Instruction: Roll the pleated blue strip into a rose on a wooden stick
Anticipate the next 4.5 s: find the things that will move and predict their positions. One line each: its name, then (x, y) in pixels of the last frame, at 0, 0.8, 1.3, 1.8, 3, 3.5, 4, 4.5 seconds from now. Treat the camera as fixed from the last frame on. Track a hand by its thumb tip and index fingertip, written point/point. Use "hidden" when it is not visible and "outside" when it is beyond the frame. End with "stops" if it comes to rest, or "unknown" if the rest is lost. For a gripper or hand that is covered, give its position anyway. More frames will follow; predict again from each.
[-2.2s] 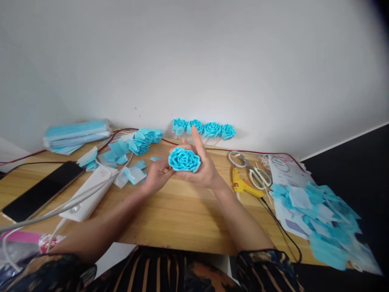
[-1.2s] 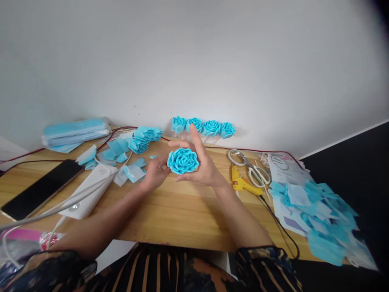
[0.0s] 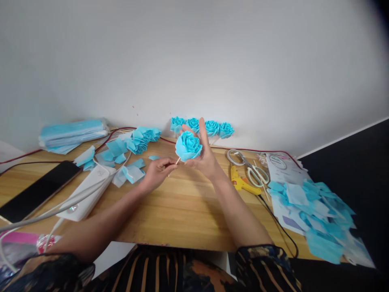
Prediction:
blue fabric rose on a wooden stick: (188, 146) (179, 136) (187, 150) (183, 155) (181, 157) (180, 148) (183, 152) (181, 145)
right hand: (185, 166)/(202, 117) (199, 149)/(209, 115) (186, 168)/(201, 118) (175, 175)/(189, 121) (181, 180)/(189, 121) (192, 169)/(195, 119) (180, 167)/(195, 119) (206, 142)/(203, 115)

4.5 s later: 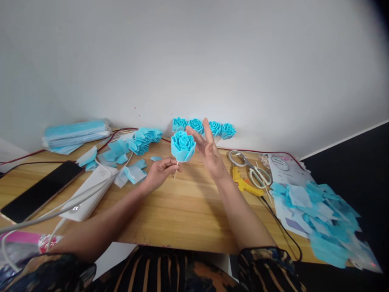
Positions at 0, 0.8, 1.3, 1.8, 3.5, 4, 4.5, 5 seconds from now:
blue fabric rose on a wooden stick: (183, 146) (191, 146) (180, 140) (182, 147) hidden (184, 154) (188, 153) (181, 150)
right hand: (209, 143)/(205, 116) (185, 155)/(204, 118) (212, 135)/(209, 115) (186, 159)/(200, 119) (183, 192)/(194, 119) (183, 178)/(195, 120) (179, 177)/(198, 118) (201, 160)/(207, 114)

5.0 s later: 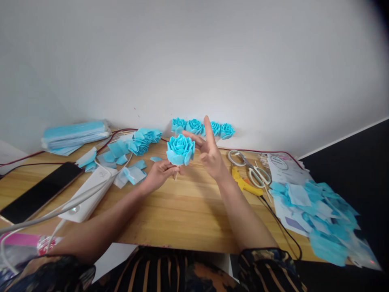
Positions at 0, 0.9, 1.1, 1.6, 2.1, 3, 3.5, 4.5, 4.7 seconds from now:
blue fabric rose on a wooden stick: (181, 150) (183, 157) (182, 151) (184, 152) (179, 156) (173, 148) (204, 136) (195, 140) (185, 144)
left hand: (183, 169)/(179, 171) (184, 173)/(179, 172) (183, 171)/(178, 172) (184, 171)/(179, 174) (180, 167)/(176, 163) (180, 164)/(176, 168) (180, 163)/(182, 162) (181, 167)/(180, 165) (182, 169)/(177, 167)
right hand: (200, 159)/(206, 114) (175, 184)/(191, 120) (187, 180)/(196, 118) (184, 171)/(195, 120) (199, 167)/(195, 123) (176, 170)/(175, 171) (185, 161)/(183, 161) (181, 163)/(181, 165) (178, 166)/(179, 168)

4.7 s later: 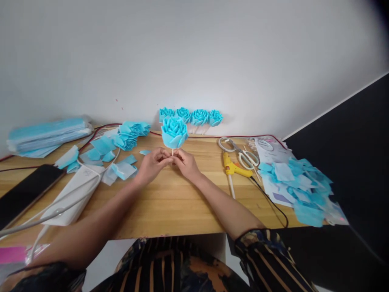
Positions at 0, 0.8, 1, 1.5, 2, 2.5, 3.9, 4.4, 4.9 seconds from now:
blue fabric rose on a wooden stick: (174, 133) (170, 141) (171, 138) (168, 134) (166, 133) (181, 124) (176, 136) (169, 165) (173, 164)
left hand: (174, 159)/(169, 158) (172, 159)/(165, 167) (174, 157)/(167, 166) (171, 157)/(168, 161) (167, 158)/(167, 161) (170, 153)/(168, 160) (171, 155)/(169, 152) (172, 158)/(168, 162) (176, 162)/(170, 167)
right hand: (170, 156)/(171, 159) (167, 159)/(167, 160) (167, 158)/(167, 160) (167, 157)/(170, 160) (167, 157)/(170, 160) (170, 154)/(173, 158) (169, 156)/(167, 159) (172, 157)/(166, 154) (179, 150)/(174, 142)

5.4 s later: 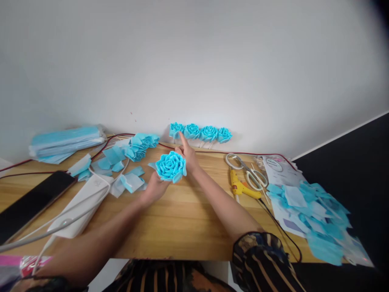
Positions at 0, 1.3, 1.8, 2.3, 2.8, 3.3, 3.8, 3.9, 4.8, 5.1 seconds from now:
blue fabric rose on a wooden stick: (171, 166) (168, 155) (178, 162) (184, 164) (189, 150) (185, 146) (187, 152) (188, 151) (186, 147) (186, 151)
right hand: (176, 148)/(177, 132) (216, 147)/(225, 133) (179, 187)/(201, 134) (173, 183)/(194, 132) (181, 154)/(202, 124) (204, 147)/(198, 120) (189, 158)/(190, 125) (189, 155)/(191, 125) (210, 147)/(193, 121) (189, 162)/(192, 123)

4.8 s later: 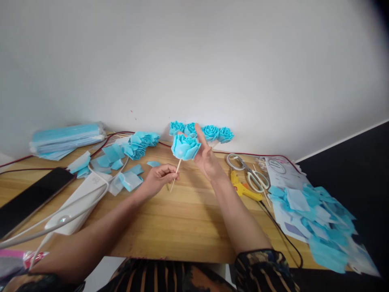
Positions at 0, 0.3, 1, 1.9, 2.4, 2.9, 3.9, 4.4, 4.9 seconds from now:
blue fabric rose on a wooden stick: (185, 147) (186, 151) (170, 160) (172, 161) (175, 165) (166, 146) (151, 117) (158, 118) (152, 120)
right hand: (209, 147)/(193, 120) (187, 162)/(192, 122) (176, 189)/(186, 121) (170, 180)/(176, 131) (173, 198)/(178, 129) (186, 178)/(183, 124) (173, 163)/(168, 160) stops

